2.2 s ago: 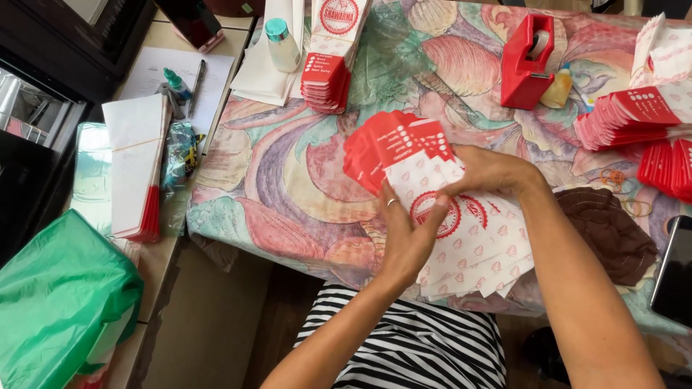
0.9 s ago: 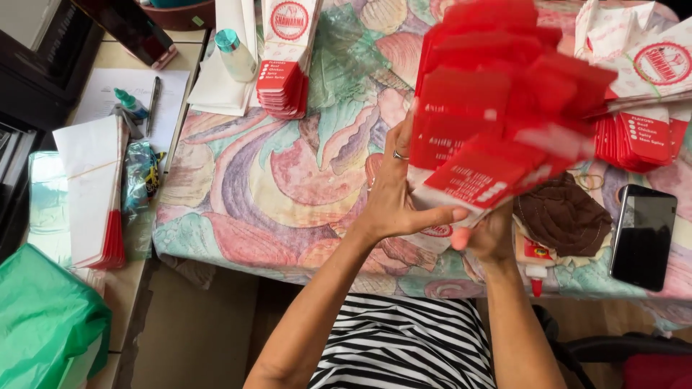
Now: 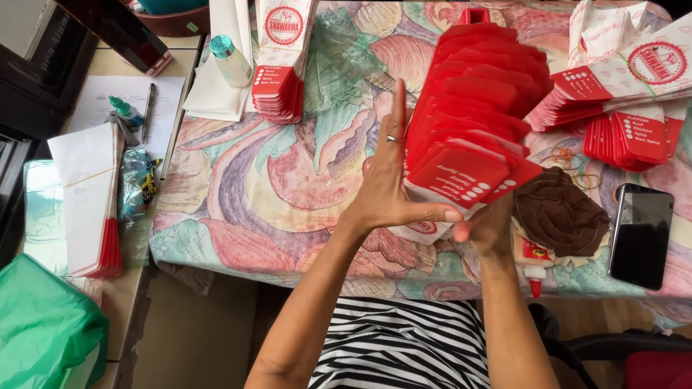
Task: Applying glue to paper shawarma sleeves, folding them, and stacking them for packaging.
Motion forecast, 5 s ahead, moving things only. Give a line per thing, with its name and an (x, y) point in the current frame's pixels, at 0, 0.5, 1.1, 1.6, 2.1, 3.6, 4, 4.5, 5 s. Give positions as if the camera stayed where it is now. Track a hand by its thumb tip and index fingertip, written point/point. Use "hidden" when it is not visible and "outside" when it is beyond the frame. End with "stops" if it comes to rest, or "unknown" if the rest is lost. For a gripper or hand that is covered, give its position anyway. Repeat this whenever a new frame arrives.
stack of red and white shawarma sleeves: (470, 140) (463, 145) (456, 135) (466, 155) (463, 150) (474, 166) (472, 166) (460, 176) (467, 175)
left hand: (459, 217)/(398, 88) (450, 219)/(404, 109) (443, 213)/(392, 106) (443, 227)/(410, 105) (451, 229)/(415, 110) (445, 226)/(405, 137) (450, 237)/(416, 136) (439, 245)/(394, 138) (446, 246)/(416, 168)
right hand: (455, 218)/(479, 172) (448, 232)/(470, 186) (450, 245)/(471, 198) (445, 264)/(463, 215) (444, 276)/(460, 228) (448, 290)/(456, 243) (447, 295)/(454, 247) (412, 265)/(420, 208) (419, 281)/(427, 224)

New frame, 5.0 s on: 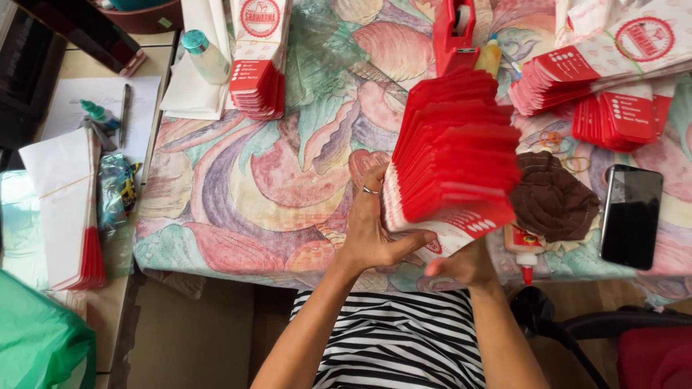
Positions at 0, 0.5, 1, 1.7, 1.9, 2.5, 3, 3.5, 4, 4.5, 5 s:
stack of red and white shawarma sleeves: (452, 168) (449, 181) (454, 192) (461, 176) (471, 215) (399, 256) (405, 245) (350, 207) (332, 201) (339, 206) (337, 205)
thin yellow rubber band: hidden hidden hidden hidden hidden hidden hidden hidden (569, 163) (526, 178) (496, 175)
left hand: (433, 242)/(400, 163) (435, 241)/(403, 156) (434, 241)/(410, 155) (430, 220)/(414, 165) (373, 198)/(370, 194) (397, 242)/(395, 215) (397, 240)/(393, 202) (350, 197)/(351, 170) (332, 188)/(334, 161) (333, 190)/(354, 158) (334, 192)/(350, 157)
right hand: (408, 278)/(414, 219) (410, 266)/(416, 225) (411, 259)/(420, 208) (433, 206)/(457, 176) (436, 208)/(447, 208) (408, 261)/(403, 267) (462, 244)/(428, 205) (518, 170)/(521, 156) (576, 159)/(576, 157) (518, 161)/(531, 148) (496, 163)/(497, 139)

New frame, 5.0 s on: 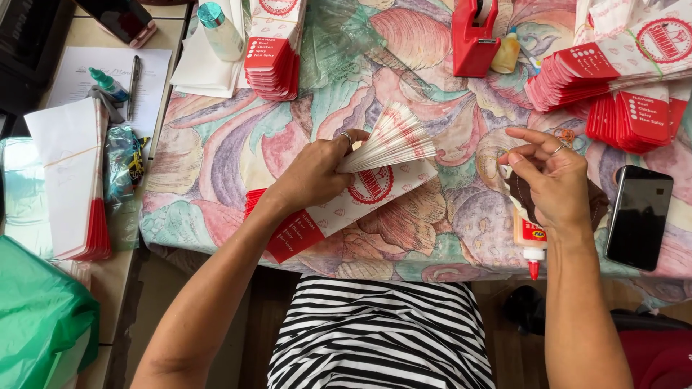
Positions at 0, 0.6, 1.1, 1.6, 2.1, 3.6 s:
stack of red and white shawarma sleeves: (348, 189) (344, 198) (344, 227) (358, 228) (365, 252) (486, 222)
thin yellow rubber band: (508, 168) (503, 154) (415, 183) hidden hidden (444, 202)
left hand: (346, 176)/(364, 142) (355, 185)/(374, 147) (370, 207)/(409, 176) (368, 215)/(397, 194) (364, 231)/(370, 237) (438, 202)/(424, 179)
right hand: (509, 155)/(512, 132) (473, 187)/(505, 156) (411, 208)/(414, 163) (419, 209)/(421, 167) (450, 256)/(455, 160) (462, 197)/(480, 162)

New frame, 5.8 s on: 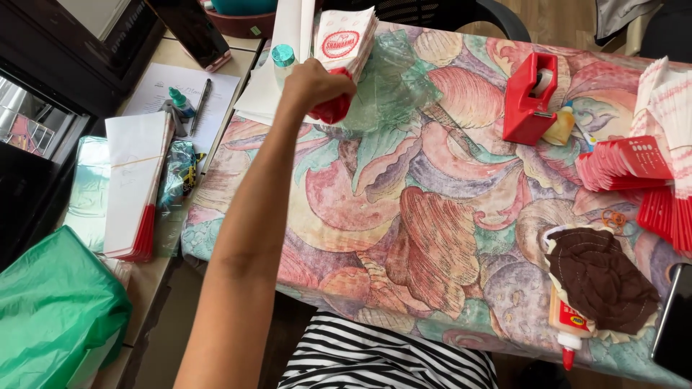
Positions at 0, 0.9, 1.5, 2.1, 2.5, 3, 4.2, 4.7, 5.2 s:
stack of red and white shawarma sleeves: (337, 63) (430, 237) (432, 237) (415, 227) (438, 222) (432, 216) (439, 211) (450, 198) (444, 191)
thin rubber band: hidden hidden (450, 248) (607, 221) (580, 202) (563, 208) stops
left hand: (349, 93)/(326, 81) (402, 294)/(406, 199) (399, 275)/(394, 216) (382, 259)/(388, 195) (407, 262)/(414, 183) (394, 252)/(421, 175) (404, 243)/(429, 178) (411, 219)/(442, 164) (426, 219)/(442, 184)
right hand: (646, 193)/(661, 165) (461, 265)/(463, 263) (461, 257)/(460, 259) (608, 224)/(603, 228) (591, 205)/(585, 195) (465, 270)/(450, 192) (478, 258)/(450, 176) (484, 242)/(468, 164) (487, 233)/(486, 197)

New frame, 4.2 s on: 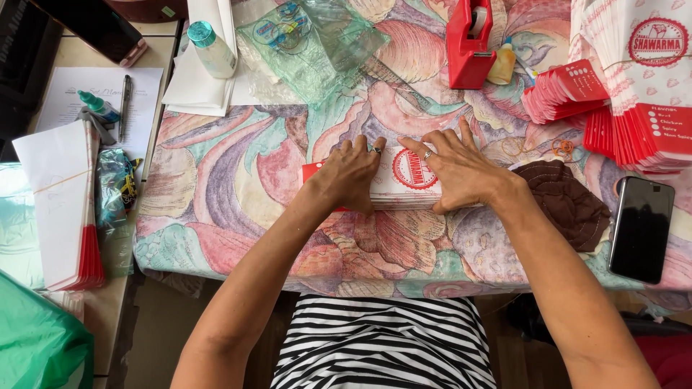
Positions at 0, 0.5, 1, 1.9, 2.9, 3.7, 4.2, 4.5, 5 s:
stack of red and white shawarma sleeves: (395, 173) (403, 157) (395, 151) (410, 154) stops
single paper shawarma sleeve: hidden hidden hidden (409, 224) (399, 233) stops
left hand: (367, 212)/(380, 141) (370, 187)/(391, 125) (384, 184)/(393, 145) (375, 251)/(374, 223) (355, 262)/(354, 262) (346, 265)/(352, 262) (413, 252)/(409, 214) (361, 252)/(348, 220) (315, 263)/(308, 230)
right hand: (441, 212)/(400, 135) (445, 195)/(416, 119) (446, 185)/(439, 150) (460, 249)/(471, 216) (460, 256)/(458, 256) (420, 252)/(422, 206) (424, 251)/(424, 204) (425, 254)/(426, 203) (434, 257)/(439, 199)

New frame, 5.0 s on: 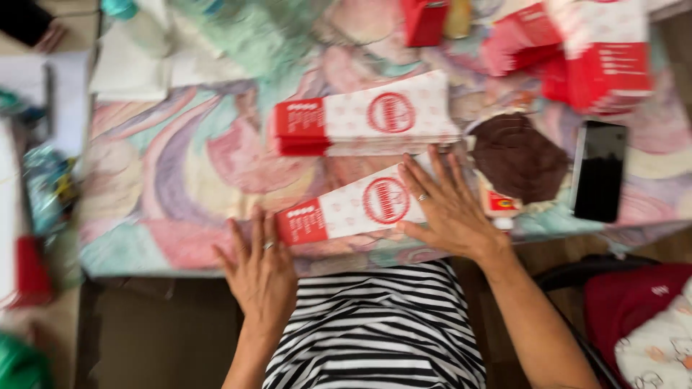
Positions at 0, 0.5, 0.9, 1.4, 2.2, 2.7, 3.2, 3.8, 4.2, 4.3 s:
single paper shawarma sleeve: (362, 205) (371, 205) (370, 205) (372, 205) (368, 204) (368, 207) (369, 206) (375, 194) stops
glue bottle with red nozzle: (500, 202) (500, 202) (500, 202) (503, 224) (486, 215) (502, 216) (499, 217) (384, 229) (328, 233) (359, 227)
left hand: (282, 246)/(270, 213) (293, 253)/(313, 230) (353, 236)/(348, 226) (341, 215)/(337, 217) (333, 206)/(324, 211) (332, 202)/(321, 212) (330, 199)/(323, 206) (332, 192)/(331, 192) (332, 191)/(331, 190) (334, 200)/(334, 195)
right hand: (403, 226)/(402, 166) (609, 190)/(621, 172) (512, 203)/(530, 218) (515, 244)/(532, 191) (475, 221)/(503, 205) (490, 220)/(520, 205) (490, 221)/(518, 205) (380, 237)/(400, 222) (328, 245)/(344, 226) (362, 240)/(381, 217)

